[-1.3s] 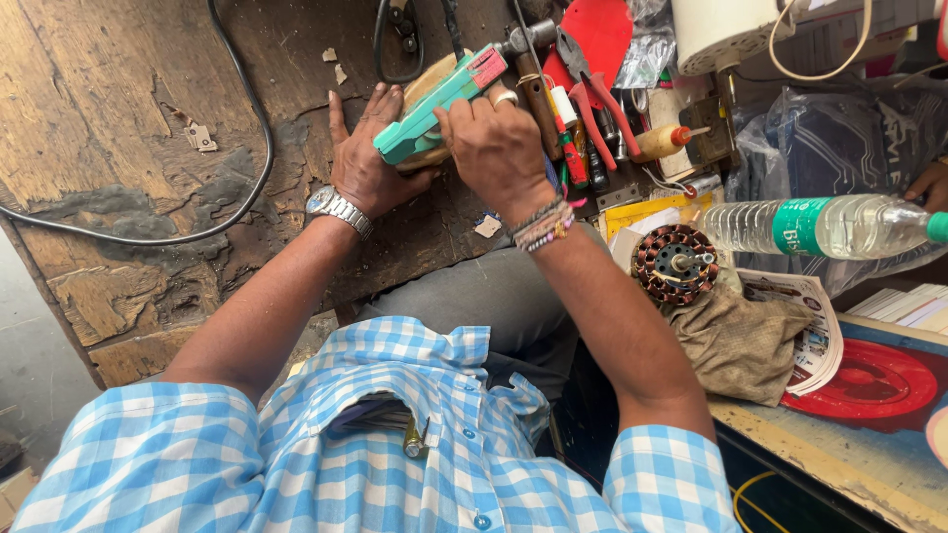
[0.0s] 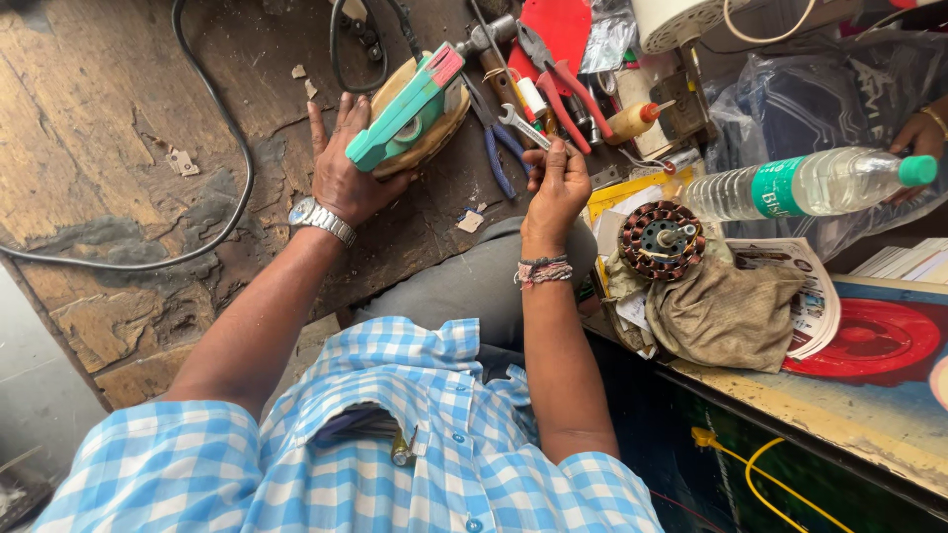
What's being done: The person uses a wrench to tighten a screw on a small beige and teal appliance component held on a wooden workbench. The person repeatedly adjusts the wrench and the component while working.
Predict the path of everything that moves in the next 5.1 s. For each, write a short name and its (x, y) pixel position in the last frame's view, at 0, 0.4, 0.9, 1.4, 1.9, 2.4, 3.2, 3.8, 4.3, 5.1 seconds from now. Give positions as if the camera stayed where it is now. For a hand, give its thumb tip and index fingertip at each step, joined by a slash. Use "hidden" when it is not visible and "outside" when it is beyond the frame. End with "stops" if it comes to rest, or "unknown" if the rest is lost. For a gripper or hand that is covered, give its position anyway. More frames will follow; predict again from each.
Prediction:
teal and beige clothes iron: (412, 114) (410, 115) (412, 129) (432, 143) (409, 135) (408, 119) (409, 114) stops
small silver wrench: (535, 133) (522, 156) (521, 189) (513, 178) (504, 166) (474, 147) (426, 146) (423, 136) (402, 162) (427, 142)
left hand: (408, 178)/(374, 102) (359, 207)/(297, 120) (432, 103)/(406, 86) (455, 124)/(428, 135) (411, 76)/(391, 97) (393, 196)/(352, 110) (402, 180)/(369, 95) stops
right hand: (561, 142)/(546, 141) (562, 141)/(542, 149) (549, 142)/(527, 157) (532, 155)/(526, 150) (485, 156)/(480, 161) (471, 163)/(476, 143) (433, 160)/(424, 139) (419, 146)/(445, 144) (393, 167)/(413, 159) (427, 147)/(431, 131)

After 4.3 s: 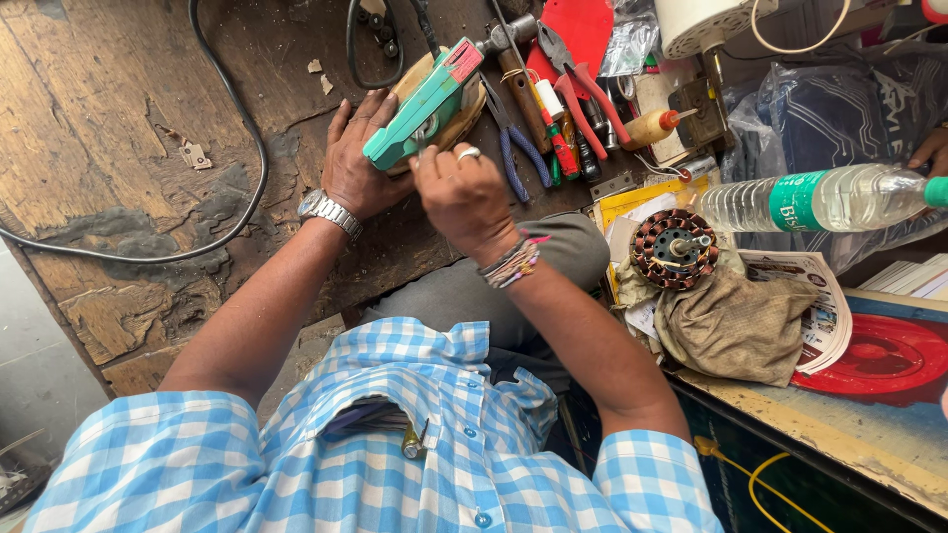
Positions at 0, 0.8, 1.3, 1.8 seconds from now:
small silver wrench: (422, 157) (447, 137) (465, 124) (471, 108)
right hand: (412, 162)/(433, 154) (448, 143)/(452, 127) (473, 125)/(478, 118) (480, 114)/(472, 99)

